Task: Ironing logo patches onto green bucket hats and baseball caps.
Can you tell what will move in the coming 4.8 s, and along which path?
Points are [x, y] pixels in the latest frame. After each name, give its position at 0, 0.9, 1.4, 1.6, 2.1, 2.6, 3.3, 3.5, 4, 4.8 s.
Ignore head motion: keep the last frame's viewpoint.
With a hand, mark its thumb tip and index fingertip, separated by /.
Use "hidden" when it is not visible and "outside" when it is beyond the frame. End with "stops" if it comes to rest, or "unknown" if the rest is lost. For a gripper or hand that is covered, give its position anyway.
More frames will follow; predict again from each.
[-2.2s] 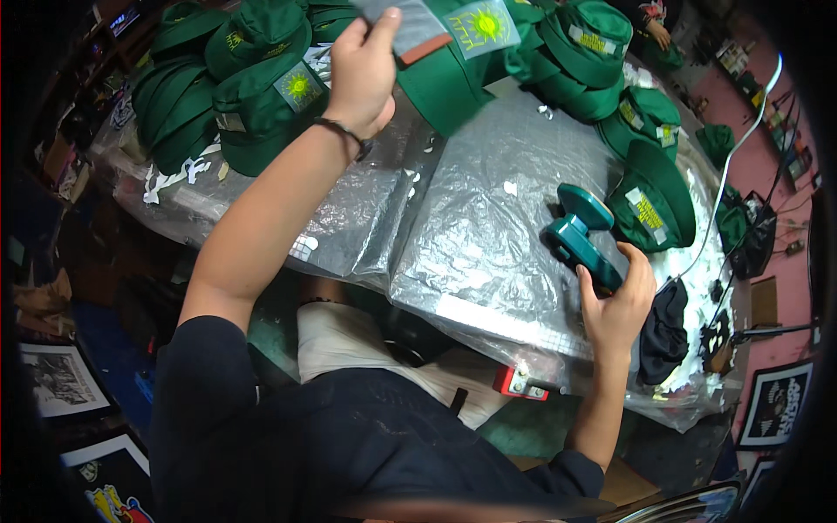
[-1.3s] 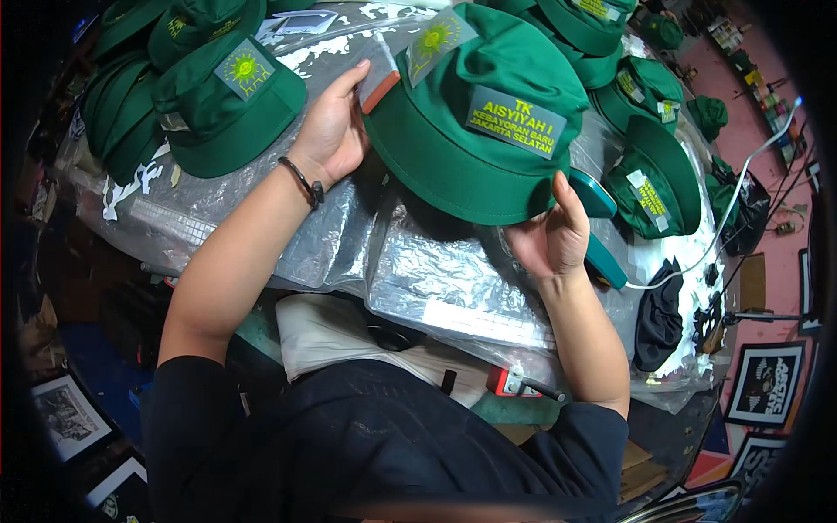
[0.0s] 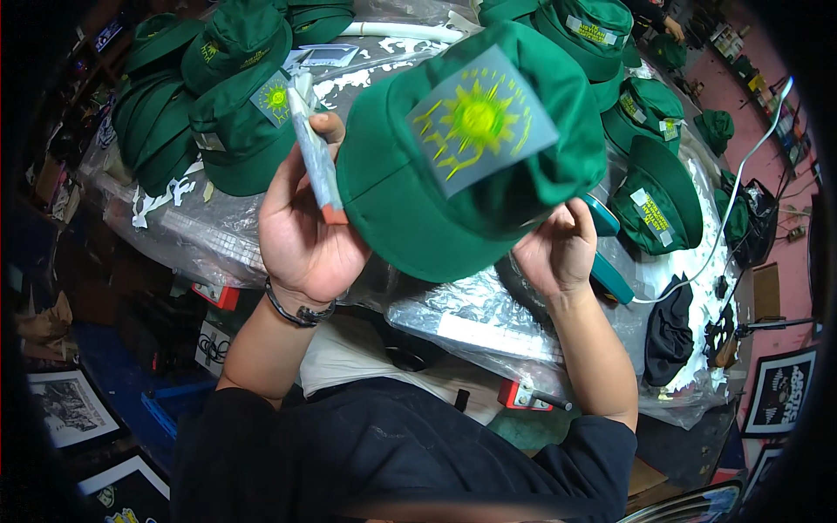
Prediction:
green bucket hat: [471, 146] [428, 194] [434, 21] outside [339, 41] stops
green bucket hat: [658, 199] [658, 199] [658, 199] [658, 199] [658, 199] [658, 199] [651, 194] [665, 133] [485, 186] [384, 346]
gray and orange pressing pad: [318, 154] [313, 206] [311, 225] [318, 236] [320, 237] [354, 257] [421, 282] [417, 278] [465, 340] hidden
left hand: [298, 143]/[321, 118] [329, 194]/[374, 176] [303, 215]/[318, 206] [304, 224]/[331, 206] [307, 228]/[334, 207] [345, 263]/[366, 244] [412, 303]/[412, 232] [410, 300]/[407, 226] [403, 311]/[476, 267] [306, 389]/[330, 340]
right hand: [574, 191]/[534, 166] [541, 192]/[503, 149] outside outside [374, 97]/[382, 101] [665, 254]/[667, 245] [672, 179]/[684, 166] [693, 128]/[703, 121] [605, 242]/[589, 187] [520, 362]/[448, 339]

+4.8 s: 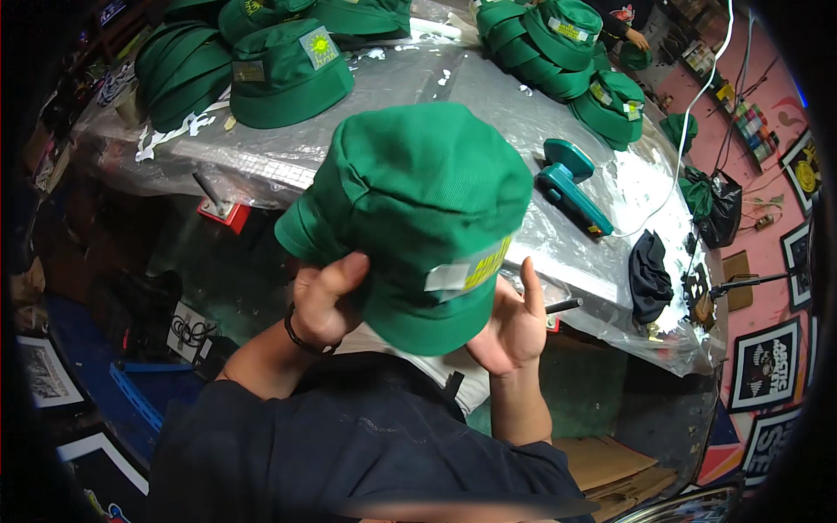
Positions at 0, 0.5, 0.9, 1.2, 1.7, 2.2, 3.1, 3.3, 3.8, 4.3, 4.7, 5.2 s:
green bucket hat: [416, 220] [425, 232] [411, 228] [395, 224] [443, 216] [444, 235] [413, 146] [411, 149] [413, 153] [421, 151] [430, 136] [459, 126]
left hand: [337, 258]/[370, 204] [260, 272]/[365, 213] [296, 214]/[371, 188] [419, 329]/[443, 292] [329, 254]/[380, 201] [349, 251]/[402, 221] [361, 162]/[402, 134] [360, 166]/[397, 135] [362, 174]/[401, 144] [371, 166]/[417, 141] [369, 143]/[415, 122] [415, 146]/[436, 120]
right hand: [529, 259]/[461, 245] [507, 272]/[471, 243] [511, 258]/[449, 232] [510, 279]/[468, 246] [504, 285]/[497, 259] [504, 286]/[495, 255] [671, 510]/[710, 483] [668, 517]/[672, 521] [658, 494]/[674, 458] [675, 466]/[665, 444] [654, 338]/[640, 286] [560, 230]/[579, 216]

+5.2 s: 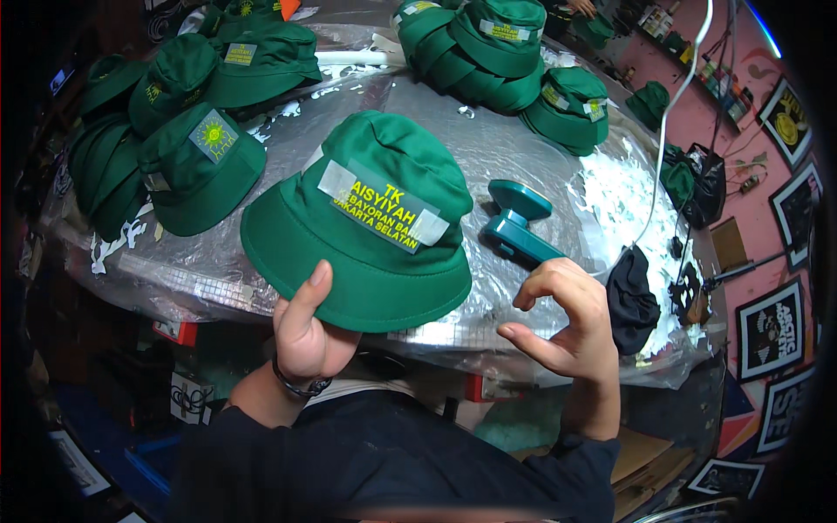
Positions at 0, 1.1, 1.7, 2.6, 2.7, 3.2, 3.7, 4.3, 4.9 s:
green bucket hat: [364, 222] [395, 212] [392, 201] [399, 207] [397, 205] [395, 204] [389, 204] [392, 210] [383, 207]
left hand: [312, 269]/[336, 219] [383, 265]/[416, 217] [387, 253]/[400, 215] [391, 264]/[420, 225] [390, 261]/[419, 223] [390, 264]/[409, 220] [372, 260]/[398, 219] [330, 254]/[374, 205] [354, 266]/[380, 209]
right hand: [505, 323]/[527, 304] [471, 306]/[444, 268] [460, 282]/[427, 253] [460, 291]/[431, 263] [461, 289]/[432, 261] [457, 287]/[432, 266] [456, 287]/[426, 263] [472, 263]/[455, 220] [464, 257]/[458, 213]

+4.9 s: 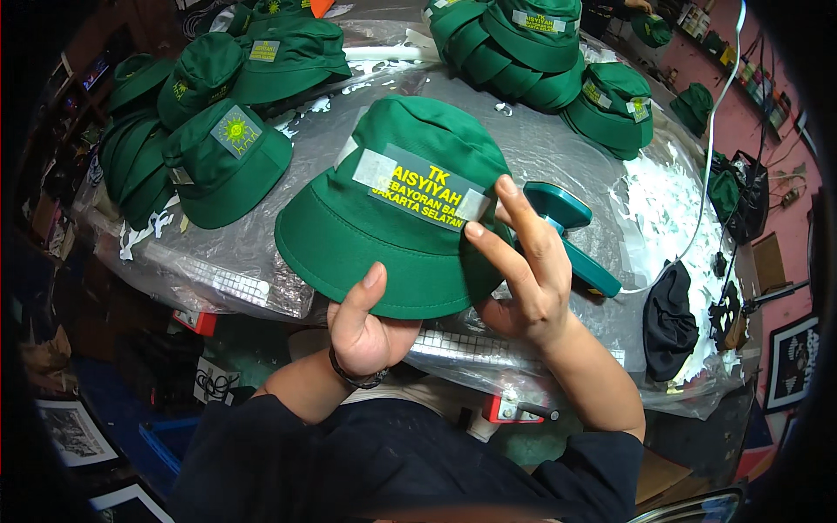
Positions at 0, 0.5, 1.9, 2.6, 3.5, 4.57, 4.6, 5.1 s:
green bucket hat: [396, 209] [405, 214] [394, 138] [411, 108] [422, 148] [416, 149] stops
teal handheld mini iron: [568, 237] [568, 237] [557, 235] [560, 126] [522, 166] [516, 170] stops
left hand: [362, 271]/[394, 211] [385, 287]/[402, 219] [346, 139]/[397, 123] [409, 129]/[423, 113] [446, 199]/[458, 189] [451, 221]/[452, 206] [451, 222]/[452, 206] [455, 231]/[455, 223]
right hand: [485, 268]/[477, 219] [480, 278]/[478, 203] [565, 260]/[590, 239] [540, 164]/[574, 147] [507, 205]/[559, 174] [501, 210]/[548, 178] stops

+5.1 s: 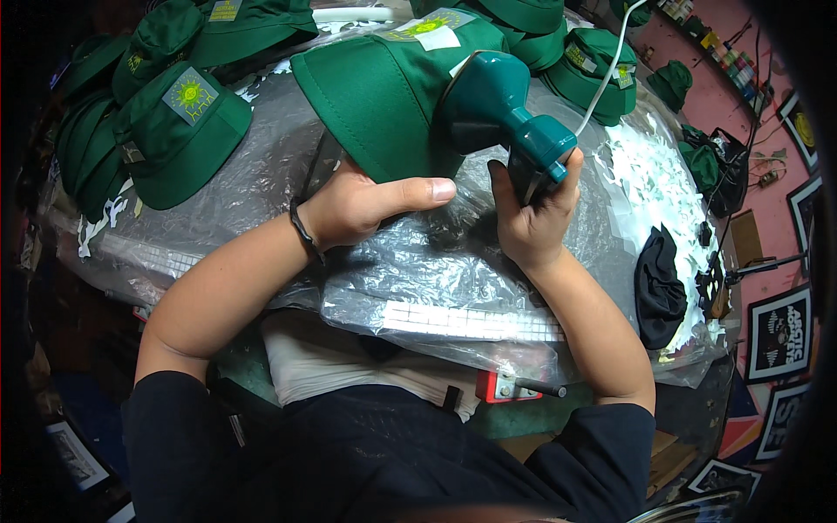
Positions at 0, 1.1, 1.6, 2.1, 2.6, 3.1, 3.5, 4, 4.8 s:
teal handheld mini iron: [507, 122] [506, 123] [506, 124] [506, 124] [507, 124] [507, 126] [508, 125] [505, 122] [520, 104]
left hand: [445, 186]/[442, 178] [449, 196]/[447, 182] [451, 197]/[445, 184] [451, 198]/[444, 179] [450, 199]/[444, 184] [449, 201]/[447, 178] [451, 201]/[443, 182] [446, 188]/[438, 172] [415, 136]/[420, 125]

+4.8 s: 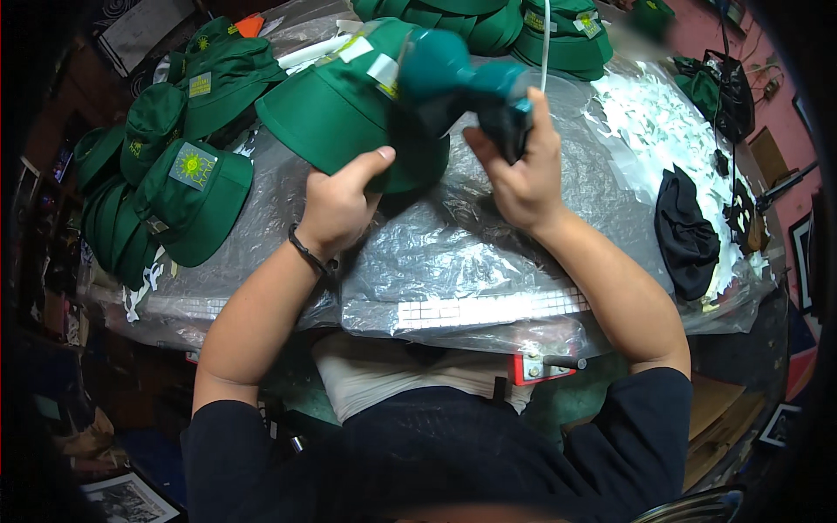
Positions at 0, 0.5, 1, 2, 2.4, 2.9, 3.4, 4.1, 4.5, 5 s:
green bucket hat: [360, 107] [355, 112] [354, 115] [363, 119] [362, 121] [364, 114] [362, 127] stops
teal handheld mini iron: [468, 89] [460, 101] [458, 105] [470, 97] [469, 97] [481, 89] [460, 105] stops
left hand: [383, 151]/[386, 139] [371, 163]/[378, 144] [373, 173]/[378, 147] [384, 175]/[388, 156] [382, 174]/[389, 162] [380, 163]/[389, 155] [403, 188]/[411, 178] stops
right hand: [470, 134]/[498, 94] [470, 147]/[495, 101] [464, 152]/[490, 106] [479, 137]/[502, 99] [478, 138]/[498, 100] [484, 132]/[509, 92] [463, 147]/[492, 103] stops

